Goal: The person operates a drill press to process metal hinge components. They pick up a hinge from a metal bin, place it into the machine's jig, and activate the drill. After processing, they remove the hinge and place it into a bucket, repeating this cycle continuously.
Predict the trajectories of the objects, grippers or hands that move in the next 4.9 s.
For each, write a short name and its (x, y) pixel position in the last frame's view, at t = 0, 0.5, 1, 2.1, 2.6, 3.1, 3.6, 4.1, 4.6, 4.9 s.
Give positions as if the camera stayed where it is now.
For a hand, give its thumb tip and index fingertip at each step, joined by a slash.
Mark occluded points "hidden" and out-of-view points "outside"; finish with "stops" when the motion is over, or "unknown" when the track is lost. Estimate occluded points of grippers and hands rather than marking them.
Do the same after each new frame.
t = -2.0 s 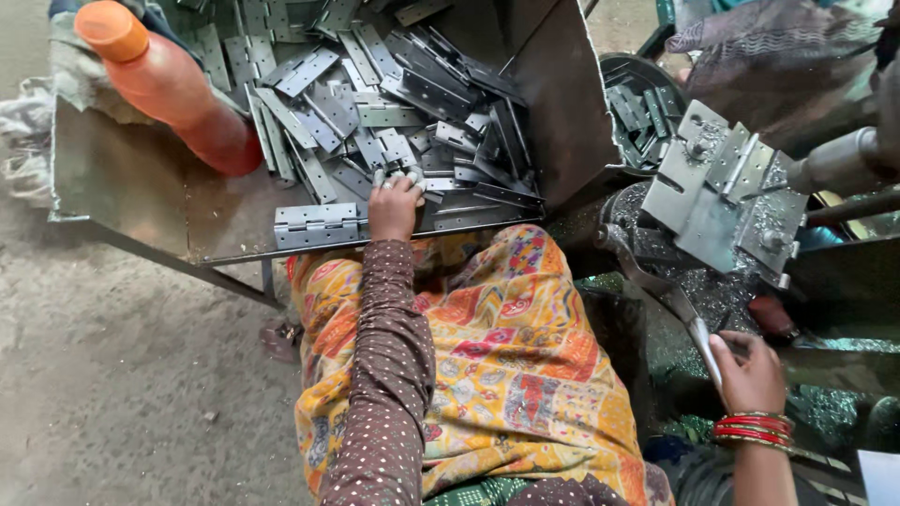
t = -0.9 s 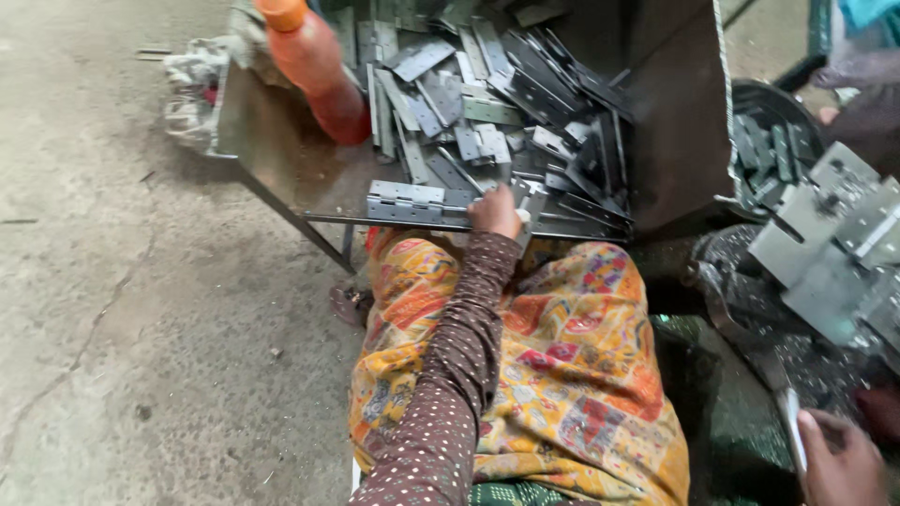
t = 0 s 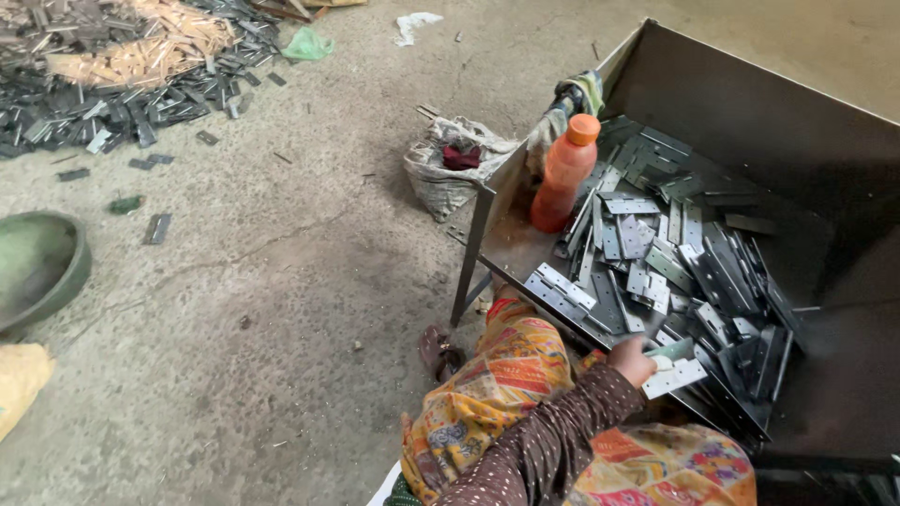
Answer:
steel hinge: (672, 368) (758, 411) outside outside outside outside outside outside outside outside
left hand: (657, 361)/(656, 348) (730, 426)/(749, 404) outside outside outside outside outside outside outside outside

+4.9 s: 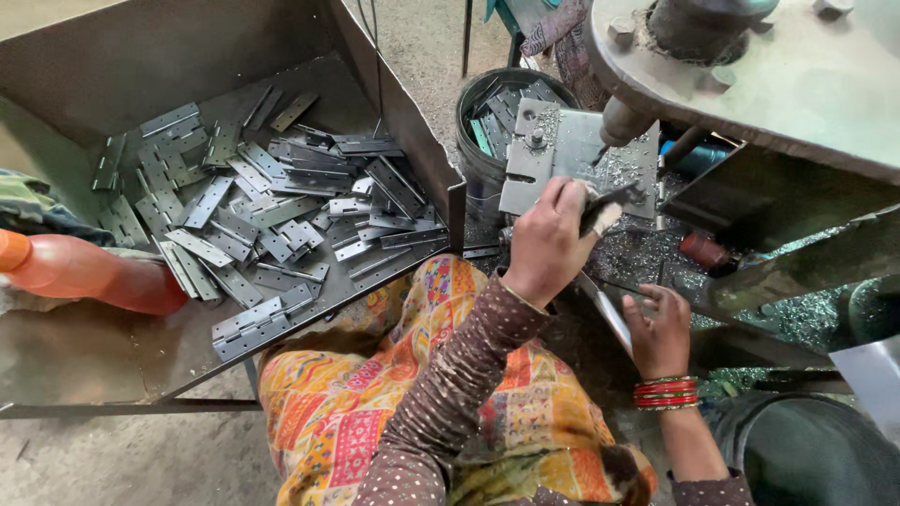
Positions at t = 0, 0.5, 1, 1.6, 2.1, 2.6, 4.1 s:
steel hinge: (610, 204) (551, 172) (554, 184) (575, 187) (574, 188) (572, 188) (578, 147)
drill press lever handle: (607, 309) (611, 309) (607, 315) (610, 310) (589, 318) (589, 314) (599, 309)
left hand: (608, 214)/(587, 202) (548, 202)/(518, 168) (561, 215)/(538, 191) (575, 226)/(562, 208) (569, 219)/(560, 202) (565, 226)/(557, 212) (566, 204)/(561, 195)
right hand: (625, 300)/(644, 287) (623, 299)/(640, 288) (616, 305)/(630, 294) (615, 301)/(626, 293) (581, 332)/(607, 329) (583, 338)/(606, 334) (592, 329)/(618, 328)

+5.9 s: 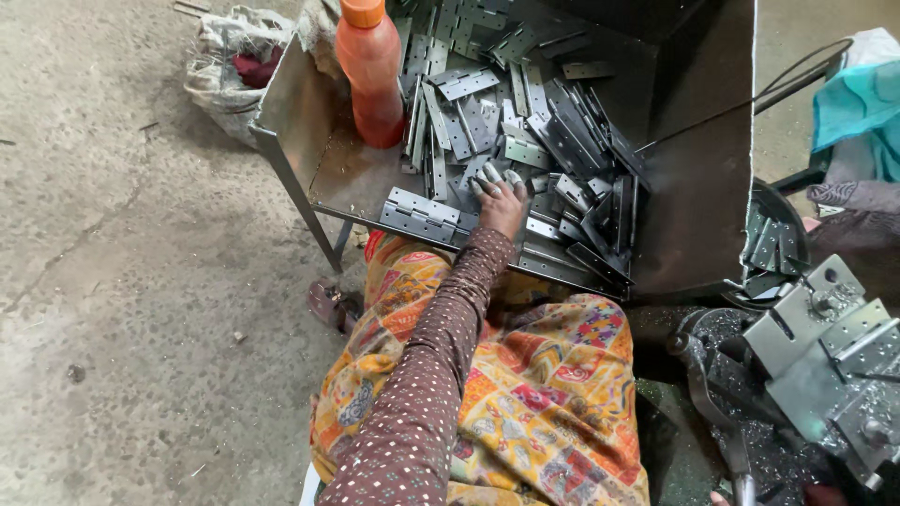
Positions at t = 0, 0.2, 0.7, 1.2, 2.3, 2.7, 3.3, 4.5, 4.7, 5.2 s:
steel hinge: (861, 342) (861, 342) (861, 342) (861, 342) (861, 342) (881, 323) hidden hidden hidden hidden
steel hinge: (485, 174) (505, 164) (666, 207) (720, 304) (834, 377) (835, 371) (840, 363) (867, 350) (876, 336) (849, 374)
drill press lever handle: (740, 475) (747, 487) (727, 474) (719, 479) (709, 470) (675, 455) (681, 457) (705, 466) (685, 460) (731, 464)
left hand: (511, 194)/(510, 169) (504, 207)/(503, 185) (607, 233)/(602, 196) (690, 308)/(686, 281) (799, 402)/(806, 377) (790, 400)/(790, 379) (799, 392)/(798, 367) (809, 376)/(801, 366) (819, 357)/(805, 353) (800, 414)/(795, 399)
right hand: (719, 453)/(744, 484) (707, 450)/(730, 477) (704, 483)/outside (698, 487)/outside (690, 481)/(710, 494) (654, 471)/(670, 485) (662, 473)/(679, 489) (682, 475)/(701, 493) (666, 471)/(680, 490) (738, 489)/(751, 495)

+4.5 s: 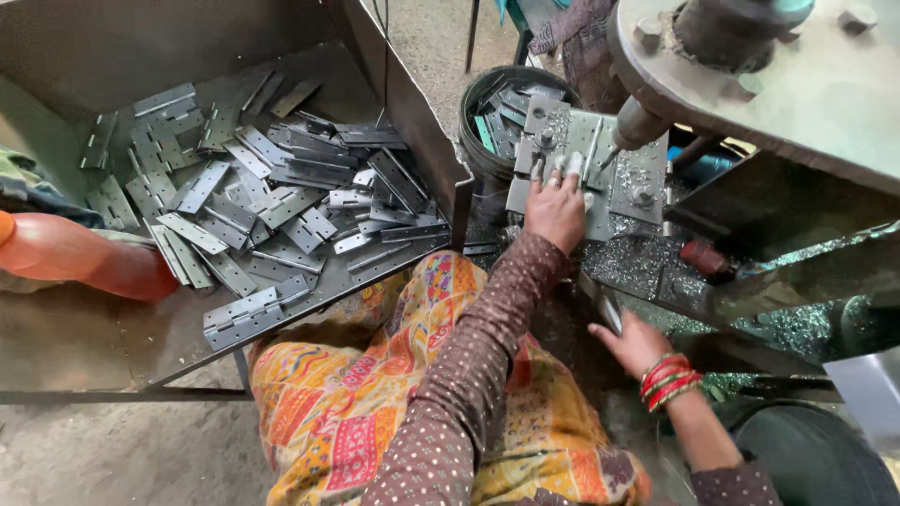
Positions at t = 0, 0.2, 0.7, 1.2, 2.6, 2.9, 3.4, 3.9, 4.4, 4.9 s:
steel hinge: (592, 149) (592, 134) (585, 178) (620, 239) (587, 181) (584, 187) (582, 192) (583, 171) (591, 151) (591, 136)
drill press lever handle: (605, 308) (592, 315) (598, 297) (622, 327) (585, 317) (596, 309) (591, 320) (586, 320) stops
left hand: (578, 197)/(573, 193) (575, 178)/(571, 180) (584, 232)/(577, 223) (599, 242)/(588, 224) (578, 221)/(569, 197) (580, 228)/(569, 204) (576, 228)/(566, 209) (574, 226)/(564, 208) (576, 216)/(572, 204) (587, 194)/(577, 190)
right hand: (593, 330)/(620, 329) (584, 336)/(608, 339) (611, 313)/(629, 306) (644, 310)/(659, 300) (572, 342)/(596, 333) (589, 338)/(616, 326) (582, 341)/(607, 334) (576, 346)/(599, 342) stops

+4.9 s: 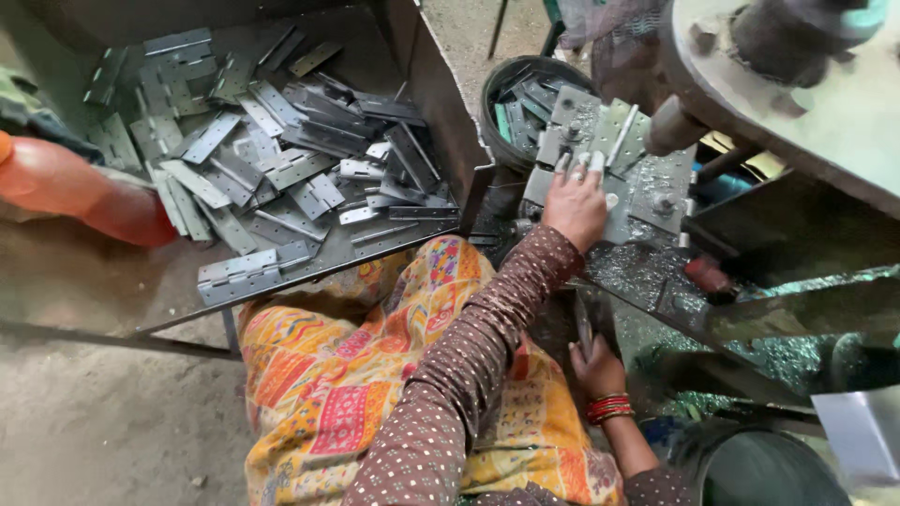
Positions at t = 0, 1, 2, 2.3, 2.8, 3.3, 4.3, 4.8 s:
steel hinge: (620, 138) (614, 139) (614, 139) (614, 139) (614, 139) (620, 116) hidden hidden
steel hinge: hidden (304, 193) (445, 189) (607, 209) (610, 189) (607, 183) (612, 161) (622, 138)
drill press lever handle: (584, 326) (616, 310) (602, 314) (606, 318) (605, 314) (583, 321) (580, 330) (582, 329)
left hand: (611, 196)/(601, 190) (323, 203)/(299, 196) (429, 214)/(425, 193) (590, 265)/(605, 221) (594, 234)/(587, 217) (587, 234)/(582, 216) (593, 210)/(589, 196) (595, 190)/(592, 185)
right hand: (575, 341)/(595, 339) (604, 329)/(630, 316) (590, 330)/(616, 314) (592, 332)/(618, 313) (592, 332)/(619, 310) (564, 348)/(594, 339) (568, 352)/(592, 347) (572, 343)/(595, 344)

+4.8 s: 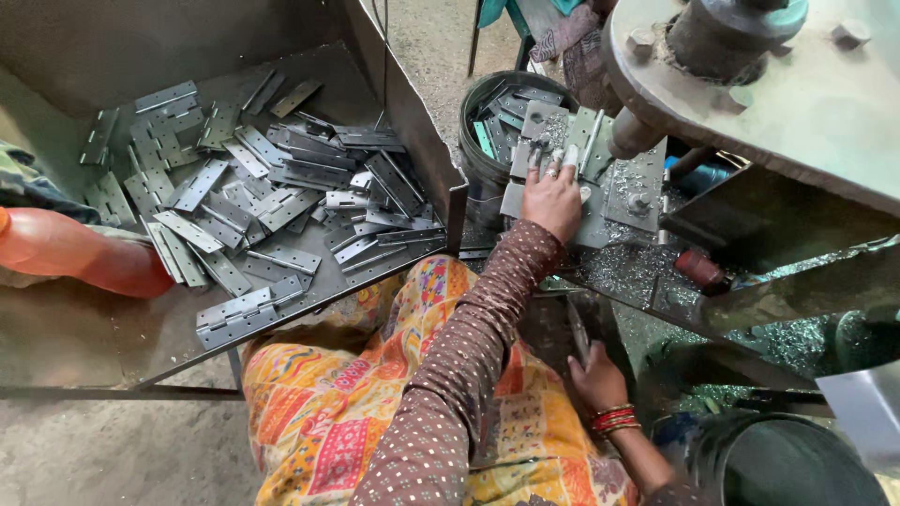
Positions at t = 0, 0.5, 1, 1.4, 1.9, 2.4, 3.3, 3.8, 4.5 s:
steel hinge: (589, 143) (586, 216) (581, 211) (567, 202) (582, 189) (578, 170) (588, 161) (588, 139) (588, 139)
drill press lever handle: (579, 333) (601, 319) (598, 317) (600, 320) (582, 328) (588, 313) (593, 322) (594, 320) (601, 310)
left hand: (571, 195)/(569, 191) (584, 263)/(579, 248) (612, 231)/(608, 229) (569, 239)/(549, 209) (574, 231)/(565, 210) (575, 199)/(566, 180) (576, 217)/(571, 205) (572, 225)/(569, 212) (398, 241)/(402, 232)
right hand: (570, 349)/(594, 347) (590, 338)/(621, 337) (586, 339)/(615, 337) (587, 341)/(616, 336) (572, 347)/(594, 344) (579, 338)/(605, 332) (583, 342)/(609, 338) (576, 350)/(599, 341) (589, 334)/(614, 338)

